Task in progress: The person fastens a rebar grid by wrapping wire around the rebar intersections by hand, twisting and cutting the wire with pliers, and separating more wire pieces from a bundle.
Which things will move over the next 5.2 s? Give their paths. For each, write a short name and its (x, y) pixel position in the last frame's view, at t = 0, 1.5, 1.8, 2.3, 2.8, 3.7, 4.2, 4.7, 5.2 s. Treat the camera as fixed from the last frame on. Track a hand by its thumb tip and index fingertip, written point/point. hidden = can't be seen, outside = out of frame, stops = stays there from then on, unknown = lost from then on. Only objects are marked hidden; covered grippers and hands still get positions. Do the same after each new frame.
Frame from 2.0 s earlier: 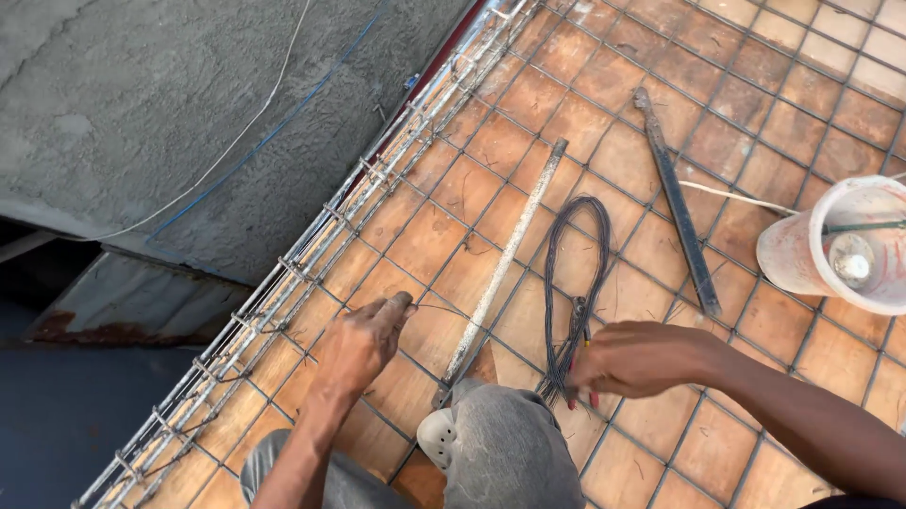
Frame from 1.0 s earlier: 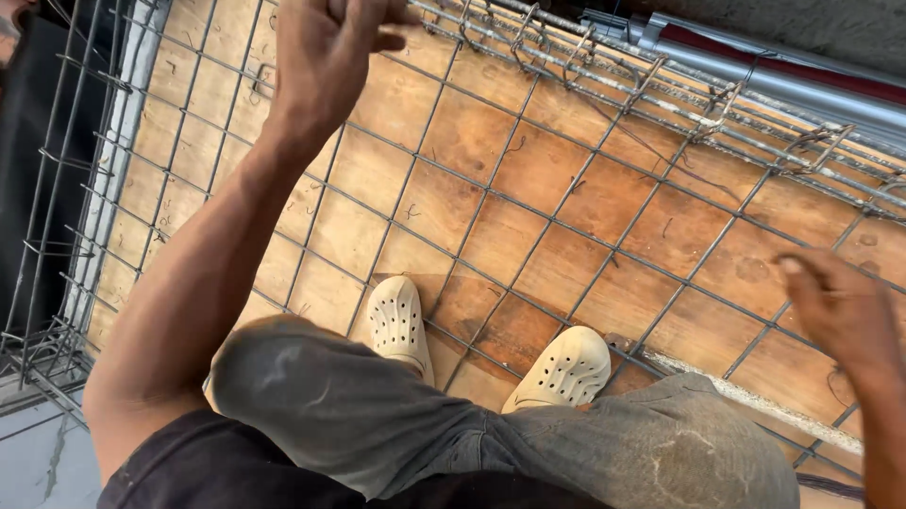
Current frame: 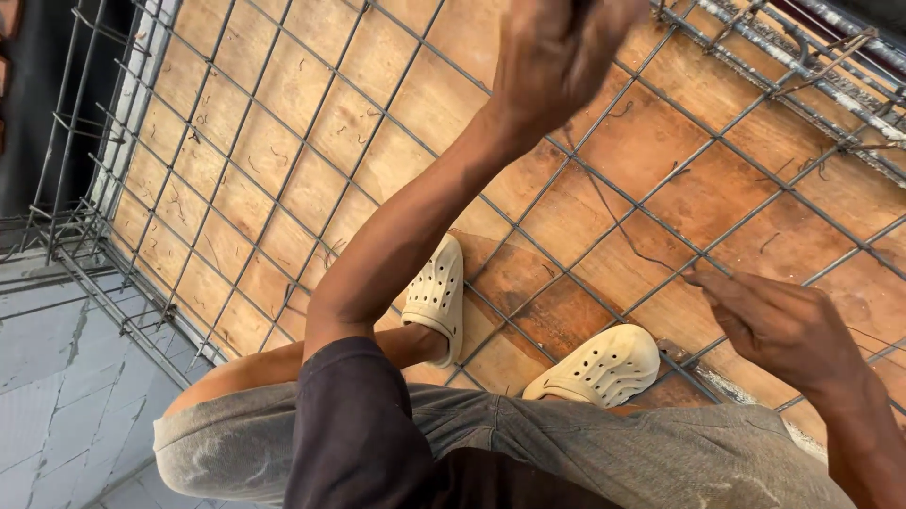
thin piece of tie wire: (617, 222) outside (824, 241) (639, 66) (605, 28) (557, 7) (543, 24) (593, 99) (546, 29)
left hand: (631, 130)/(625, 55) outside (779, 234)/(799, 218) (581, 30)/(581, 19) (516, 20)/(516, 21) outside (539, 17)/outside (558, 14)/(590, 12) (558, 10)/(567, 26)
right hand: (724, 302)/(715, 275) outside (854, 285)/(865, 245) (677, 116)/(676, 102) (629, 45)/(625, 32) (572, 7)/(568, 9) (524, 37)/(543, 25) (514, 53)/(532, 36) outside

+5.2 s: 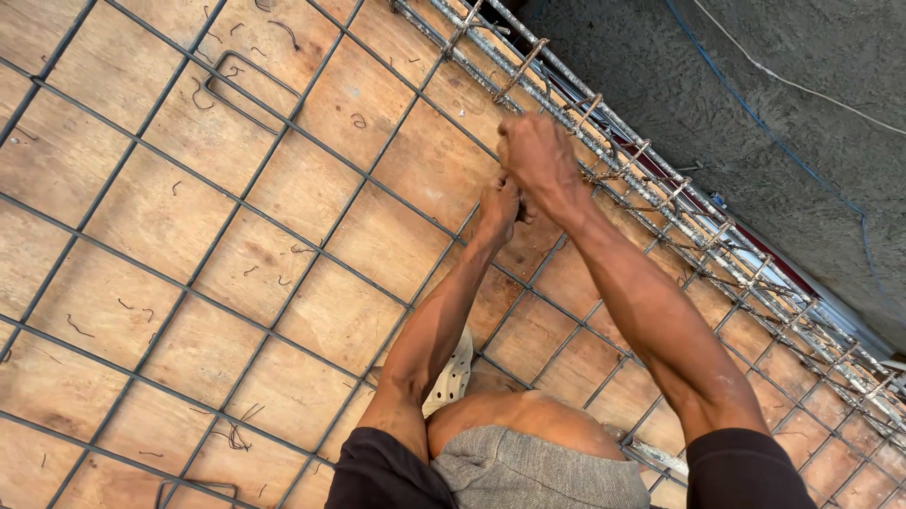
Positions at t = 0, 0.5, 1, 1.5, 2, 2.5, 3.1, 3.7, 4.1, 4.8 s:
red-handled cutting pliers: outside outside outside outside outside outside (596, 216) (523, 159) (521, 185) (525, 166)
thin piece of tie wire: (512, 191) (562, 292) (488, 286) (481, 292) (480, 291) (489, 301) (522, 298) (543, 285) (546, 200) hidden
left hand: (512, 168)/(520, 181) (489, 164)/(507, 164) (484, 159)/(490, 172) (517, 177)/(512, 188) (510, 164)/(517, 180) (491, 164)/(500, 165) (517, 176)/(528, 170) (522, 170)/(534, 170) (508, 152)/(530, 154) (518, 126)/(526, 145)
right hand: (522, 142)/(519, 151) (590, 282)/(576, 282) (813, 494)/(803, 482) outside outside outside (642, 236)/(625, 203) (572, 165)/(556, 144) (542, 228)/(571, 188) (571, 201)/(587, 187)

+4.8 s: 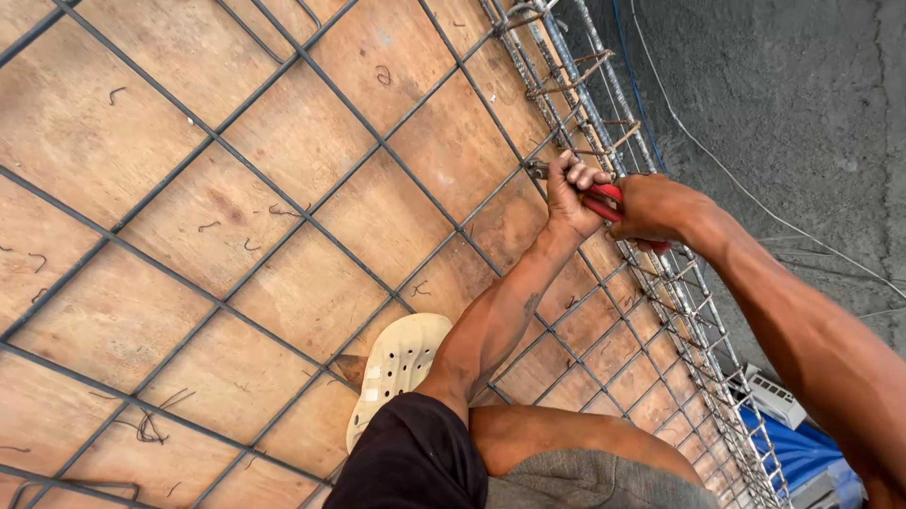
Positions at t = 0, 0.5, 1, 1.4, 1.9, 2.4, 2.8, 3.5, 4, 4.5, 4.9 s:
red-handled cutting pliers: (587, 192) (590, 190) (592, 179) (589, 166) (592, 166) (600, 181) (615, 181) (523, 281) (611, 317) (632, 339) (614, 328)
thin piece of tie wire: hidden hidden hidden (783, 98) (795, 97) hidden hidden (535, 384) (582, 346) (576, 361) (591, 341)
left hand: (566, 144)/(570, 166) (562, 152)/(584, 169) (631, 174)/(623, 154) (633, 157)/(623, 133) (626, 165)/(623, 144) (635, 187)/(646, 138) (640, 194)/(644, 147) (518, 240)/(528, 237) (662, 267)/(651, 270) (604, 304)/(603, 305) (598, 276)/(599, 275)
right hand: (614, 234)/(627, 223) (631, 204)/(639, 180) (641, 189)/(656, 171) (644, 166)/(657, 154) (645, 148)/(655, 131) (641, 191)/(661, 154) (638, 213)/(662, 193) (525, 328)/(534, 296) (571, 359)/(590, 316) (613, 356)/(625, 357) (607, 346)/(624, 326)

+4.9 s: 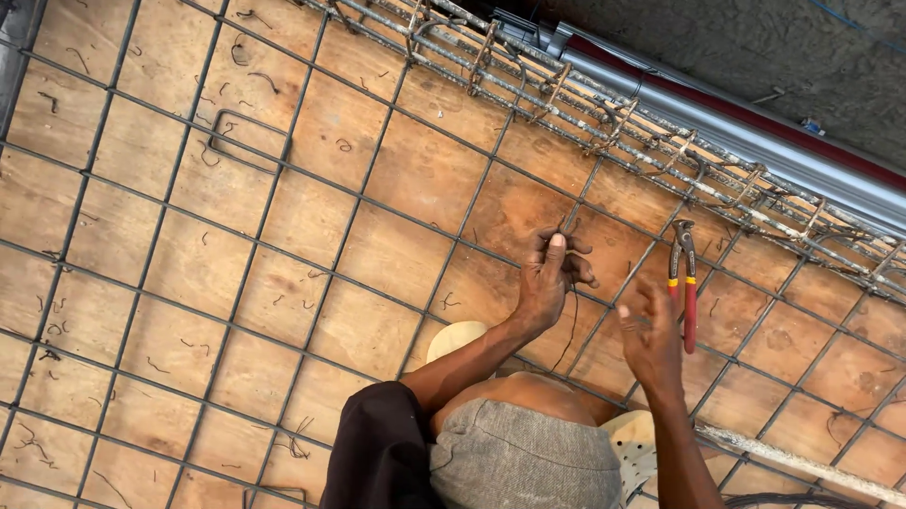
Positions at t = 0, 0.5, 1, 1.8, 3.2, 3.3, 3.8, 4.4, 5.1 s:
thin piece of tie wire: (575, 308) (612, 264) (611, 275) (583, 288) (439, 213) (428, 201) (380, 185) (364, 204) (381, 230)
left hand: (557, 239)/(567, 236) (589, 246)/(591, 239) (570, 245)/(571, 232) (432, 259)/(427, 252) (335, 212)/(324, 204) (338, 208)/(328, 200) (331, 203)/(309, 192) (350, 187)/(349, 187) (352, 191)/(371, 173)
right hand: (617, 308)/(640, 280) (629, 285)/(631, 271) (632, 294)/(637, 280) (551, 256)/(545, 252) (433, 204)/(421, 200) (434, 198)/(420, 194) (400, 190)/(386, 189) (369, 211)/(373, 217) (363, 253)/(365, 237)

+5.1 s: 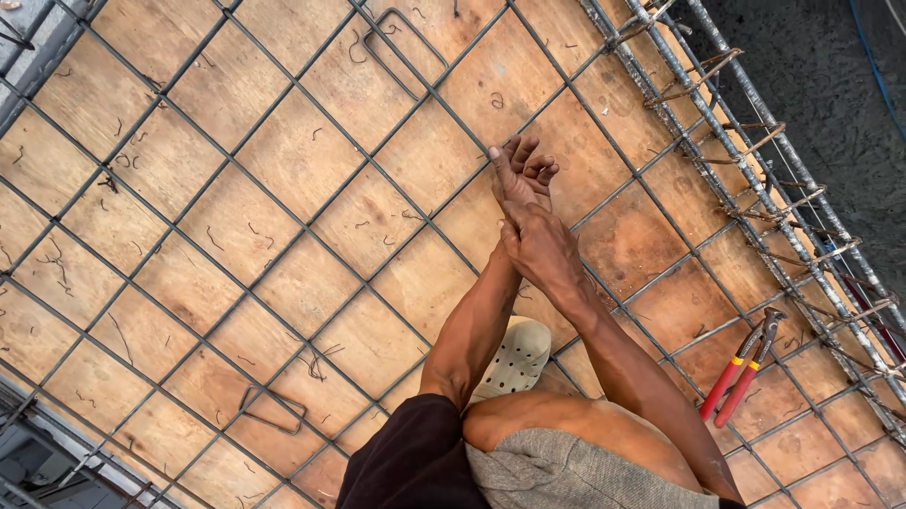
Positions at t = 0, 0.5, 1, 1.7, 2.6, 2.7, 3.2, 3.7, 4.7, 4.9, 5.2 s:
red-handled cutting pliers: (745, 363) (745, 363) (745, 363) (777, 373) (754, 330) (689, 293) (497, 155) (494, 160) (516, 186) (519, 176) (514, 156)
thin piece of tie wire: (517, 205) (528, 230) (536, 128) (560, 265) (561, 258) (556, 260) (586, 242) (590, 244) (598, 230) (605, 217) (616, 196)
left hand: (500, 152)/(520, 141) (489, 142)/(516, 131) (492, 165)/(495, 188) (497, 162)/(521, 180) (529, 165)/(543, 167) (528, 166)/(540, 165) (539, 156)/(548, 161) (528, 151)/(543, 151) (524, 150)/(542, 170) (525, 133)/(539, 155) (509, 133)/(540, 137)
right hand: (504, 224)/(506, 207) (483, 233)/(494, 206) (555, 134)/(551, 143) (725, 326)/(757, 323) (737, 370)/(750, 332) (707, 327)/(712, 269) (562, 140)/(536, 123) (545, 157)/(547, 133) (581, 222)/(608, 221) (594, 193)/(601, 148) (603, 161)/(606, 136)

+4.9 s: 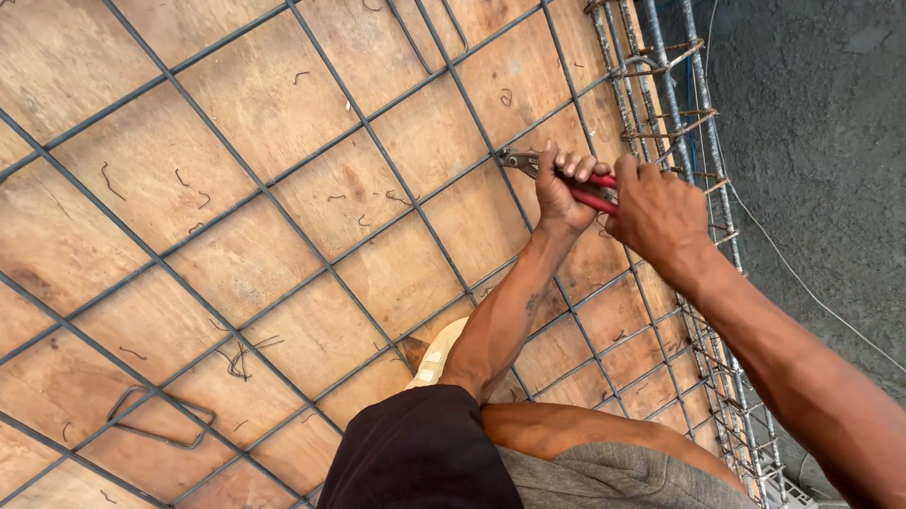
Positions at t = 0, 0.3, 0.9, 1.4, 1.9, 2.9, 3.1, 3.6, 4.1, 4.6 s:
red-handled cutting pliers: (571, 180) (571, 158) (569, 153) (572, 164) (570, 165) (569, 170) (567, 150) (570, 149) (561, 135) (562, 144)
thin piece of tie wire: (619, 232) (635, 214) hidden hidden (626, 211) (651, 182) (643, 147) (635, 122) (664, 51) (687, 64)
left hand: (548, 136)/(560, 161) (539, 132)/(574, 145) (540, 125)/(564, 142) (538, 131)/(563, 152) (542, 137)/(568, 149) (546, 140)/(561, 146) (548, 128)/(563, 128) (534, 122)/(552, 128) (536, 119)/(548, 125) (523, 124)/(549, 123)
right hand: (620, 208)/(638, 169) (630, 181)/(635, 159) (620, 186)/(645, 182) (629, 187)/(645, 176) (619, 192)/(632, 180) (636, 167)/(626, 164) (634, 139)/(624, 132) (646, 159)/(633, 118) (636, 141)/(618, 98) (625, 160)/(633, 148)

